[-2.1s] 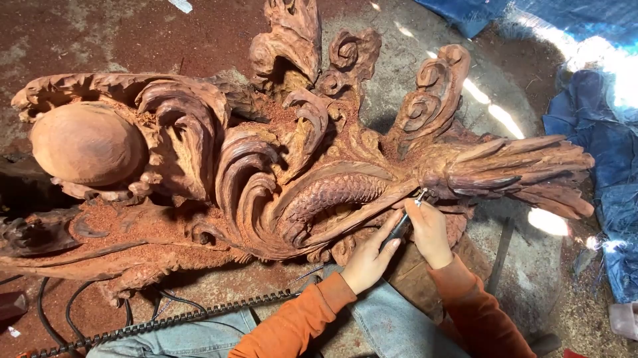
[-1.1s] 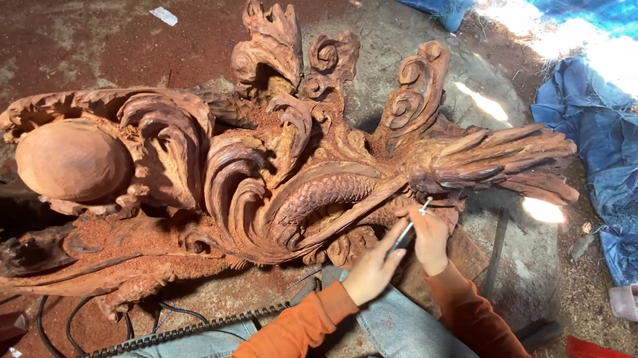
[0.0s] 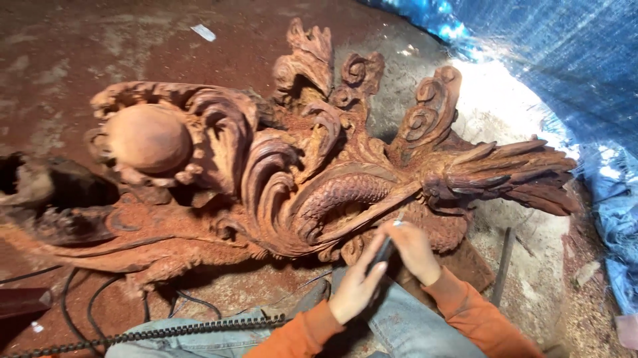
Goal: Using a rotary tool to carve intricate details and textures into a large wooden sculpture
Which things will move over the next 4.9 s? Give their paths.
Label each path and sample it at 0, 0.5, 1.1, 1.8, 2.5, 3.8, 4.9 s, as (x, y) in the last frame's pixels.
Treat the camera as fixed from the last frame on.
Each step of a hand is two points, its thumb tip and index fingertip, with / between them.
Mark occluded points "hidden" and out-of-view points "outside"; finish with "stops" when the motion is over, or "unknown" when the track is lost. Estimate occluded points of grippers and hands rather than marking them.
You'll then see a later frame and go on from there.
black rotary carving handpiece: (382, 255) (295, 276) (265, 299) (255, 305) (256, 293) hidden (253, 258)
left hand: (384, 266)/(382, 233) (295, 287)/(283, 258) (264, 311)/(255, 281) (248, 313)/(241, 284) outside (204, 239)/(191, 233) (251, 258)/(239, 236)
right hand: (389, 229)/(380, 232) (285, 258)/(293, 267) (251, 283)/(267, 292) (245, 277)/(255, 292) (242, 262)/(251, 276) unknown

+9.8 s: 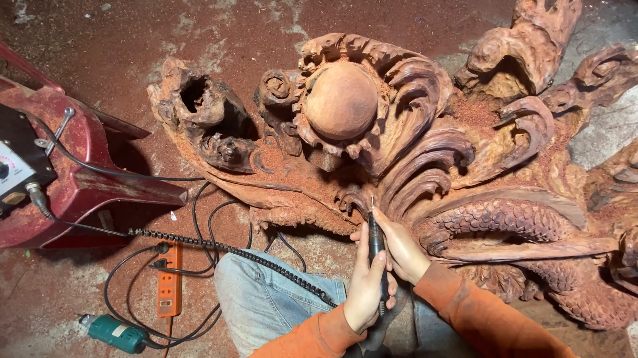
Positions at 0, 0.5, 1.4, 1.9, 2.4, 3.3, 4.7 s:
black rotary carving handpiece: (377, 250) (372, 253) (365, 264) (369, 255) (370, 259) (354, 248) (351, 257)
left hand: (383, 254)/(362, 224) (375, 258)/(363, 226) (367, 270)/(359, 238) (372, 260)/(362, 229) (373, 265)/(361, 234) (356, 253)/(347, 224) (354, 262)/(341, 235)
right hand: (379, 210)/(357, 238) (377, 215)/(355, 242) (371, 229)/(367, 255) (373, 218)/(362, 245) (370, 223)/(357, 247) (358, 214)/(356, 240) (348, 226)/(350, 247)

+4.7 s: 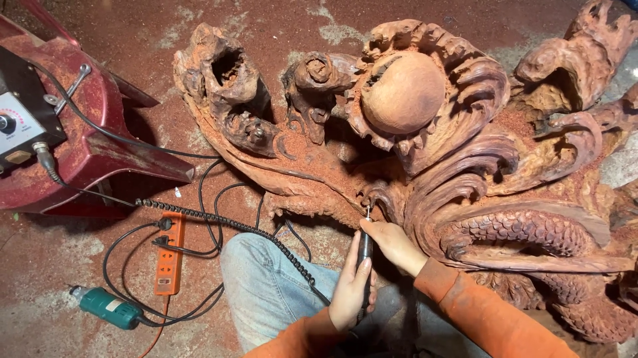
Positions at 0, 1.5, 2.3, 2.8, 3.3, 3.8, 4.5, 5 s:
right hand: (364, 223)/(362, 244) (370, 219)/(370, 243) (371, 218)/(376, 245) (371, 218)/(372, 243) stops

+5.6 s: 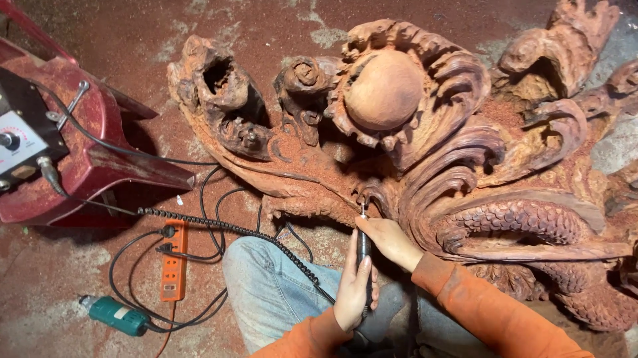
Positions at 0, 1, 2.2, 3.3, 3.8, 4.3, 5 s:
black rotary carving handpiece: (363, 252) (364, 248) (351, 243) (351, 245) (354, 249) (357, 249) (358, 252)
left hand: (367, 258)/(352, 230) (368, 258)/(355, 229) (352, 249)/(347, 221) (352, 252)/(347, 224) (355, 255)/(348, 228) (358, 255)/(349, 227) (361, 257)/(350, 230)
right hand: (359, 219)/(364, 244) (362, 218)/(362, 240) (354, 213)/(362, 233) (353, 215)/(356, 233) (354, 219)/(363, 238) stops

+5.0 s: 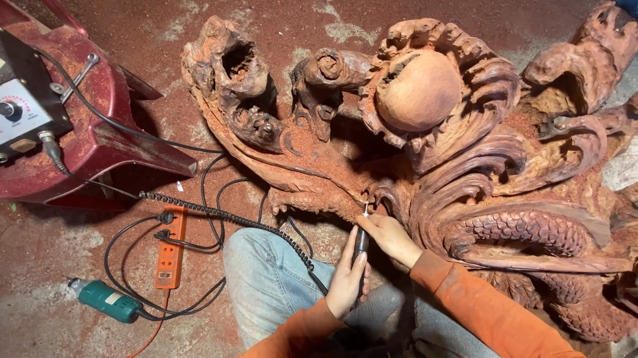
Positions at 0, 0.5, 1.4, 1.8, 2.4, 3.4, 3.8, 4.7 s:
black rotary carving handpiece: (360, 249) (361, 246) (358, 238) (357, 239) (361, 245) (396, 256) stops
left hand: (364, 254)/(353, 226) (365, 253)/(356, 224) (361, 246)/(357, 216) (360, 249)/(355, 218) (366, 254)/(358, 222) (395, 262)/(388, 236) stops
right hand: (361, 219)/(367, 238) (365, 216)/(371, 239) (366, 210)/(368, 234) (365, 212)/(366, 233) (367, 216)/(370, 239) (389, 227)/(409, 245) stops

